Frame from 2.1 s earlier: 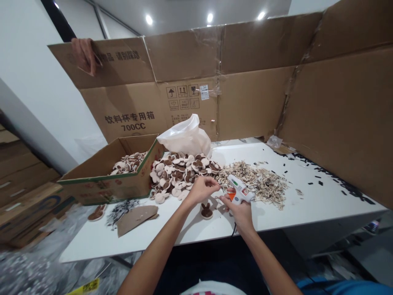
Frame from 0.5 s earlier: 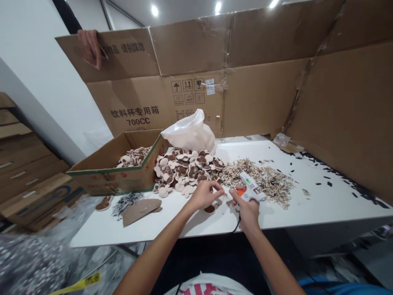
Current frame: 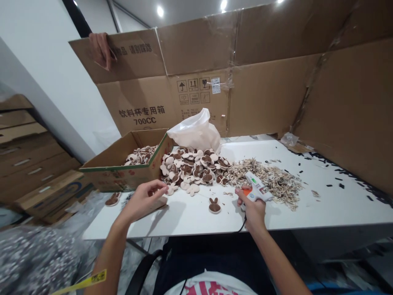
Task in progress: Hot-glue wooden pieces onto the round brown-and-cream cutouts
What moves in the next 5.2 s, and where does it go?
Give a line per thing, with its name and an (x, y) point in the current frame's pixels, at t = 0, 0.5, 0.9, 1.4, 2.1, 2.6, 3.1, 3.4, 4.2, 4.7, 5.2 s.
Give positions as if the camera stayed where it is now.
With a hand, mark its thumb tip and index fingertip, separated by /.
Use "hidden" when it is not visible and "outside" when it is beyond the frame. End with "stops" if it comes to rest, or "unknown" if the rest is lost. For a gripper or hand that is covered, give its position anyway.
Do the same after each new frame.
white and orange hot glue gun: (256, 188) (255, 188) (256, 188) (258, 188) (256, 188) (257, 188) (257, 187) (257, 187) (255, 187) (246, 187) (239, 187)
left hand: (168, 188)/(168, 191) (149, 196)/(150, 196) (159, 186)/(161, 186) (223, 191)/(223, 191) (211, 190)/(213, 190) (210, 194)/(212, 194) (209, 194)/(211, 195) (208, 194)/(209, 197) (213, 196)/(213, 199) (212, 193)/(213, 197) (219, 194)/(219, 198)
right hand: (238, 187)/(244, 189) (238, 188)/(244, 189) (240, 187)/(244, 190) (247, 185)/(246, 189) (246, 185)/(245, 189) (245, 185)/(246, 190) (245, 185)/(246, 190) (246, 185)/(247, 190) (244, 185)/(244, 190) (230, 191)/(236, 190) (224, 195)/(229, 192)

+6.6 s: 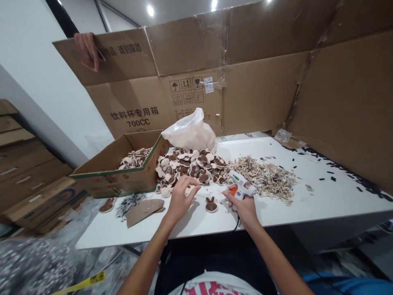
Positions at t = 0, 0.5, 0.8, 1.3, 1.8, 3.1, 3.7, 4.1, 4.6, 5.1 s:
left hand: (200, 187)/(200, 190) (196, 197)/(196, 197) (192, 179)/(202, 188) (195, 183)/(190, 189) (202, 210)/(195, 201) (199, 202)/(200, 181) (202, 203)/(199, 187) (179, 173)/(205, 191) (191, 177)/(199, 164) (191, 178)/(195, 163)

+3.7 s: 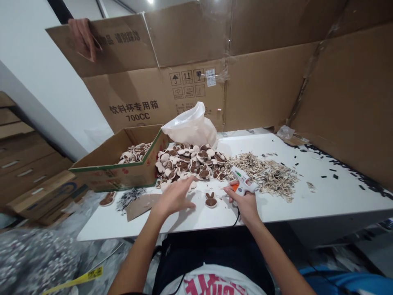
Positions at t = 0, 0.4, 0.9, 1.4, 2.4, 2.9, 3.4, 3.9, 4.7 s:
left hand: (202, 199)/(199, 183) (178, 168)/(205, 187) (191, 172)/(199, 160) (191, 173)/(195, 158) (200, 180)/(199, 170) (206, 194)/(201, 188) (204, 195)/(202, 201) (180, 170)/(203, 184) (202, 192)/(204, 209)

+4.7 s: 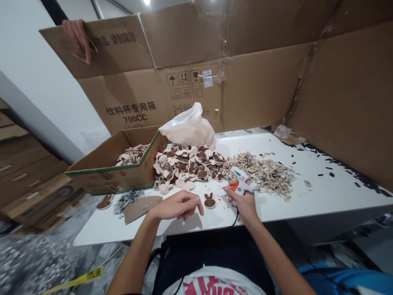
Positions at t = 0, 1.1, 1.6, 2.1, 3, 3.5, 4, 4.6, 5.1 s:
white and orange hot glue gun: (242, 180) (241, 181) (236, 181) (232, 182) (225, 180) (225, 181) (226, 181) (229, 180) (219, 185)
left hand: (200, 193)/(203, 210) (186, 182)/(207, 206) (195, 181)/(192, 182) (202, 191)/(196, 188) (211, 194)/(207, 197) (210, 187)/(208, 188) (198, 183)/(201, 187) (191, 185)/(192, 194) (204, 193)/(205, 192)
right hand: (226, 187)/(233, 185) (225, 187)/(232, 185) (222, 191)/(227, 188) (218, 192)/(223, 189) (210, 192)/(214, 187) (210, 191)/(215, 189) (213, 190)/(218, 187) (215, 190)/(219, 187) (213, 196)/(214, 194)

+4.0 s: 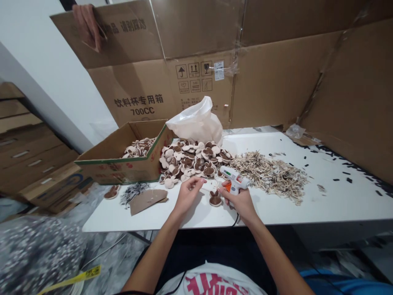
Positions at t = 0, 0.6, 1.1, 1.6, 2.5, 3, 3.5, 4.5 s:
white and orange hot glue gun: (234, 179) (237, 179) (226, 183) (226, 182) (229, 181) stops
left hand: (205, 179)/(207, 184) (197, 181)/(198, 190) (210, 190)/(211, 189) (213, 192)/(213, 193) (212, 194)/(213, 194) (214, 199)/(218, 194) (214, 200)/(217, 197) (214, 200)/(216, 198)
right hand: (220, 187)/(225, 185) (222, 187)/(226, 185) (219, 193)/(220, 192) (218, 193)/(220, 191) (218, 192)/(222, 188) stops

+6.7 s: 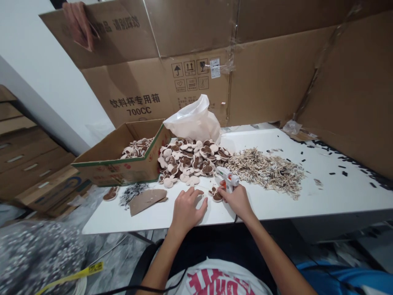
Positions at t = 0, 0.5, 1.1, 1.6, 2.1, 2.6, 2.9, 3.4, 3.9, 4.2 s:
left hand: (206, 197)/(205, 197) (182, 186)/(179, 191) (197, 191)/(198, 182) (207, 203)/(198, 200) (203, 199)/(201, 196) (195, 193)/(198, 194) (201, 199)/(198, 198) (195, 193)/(193, 196) (188, 193)/(191, 191) (186, 194)/(185, 193)

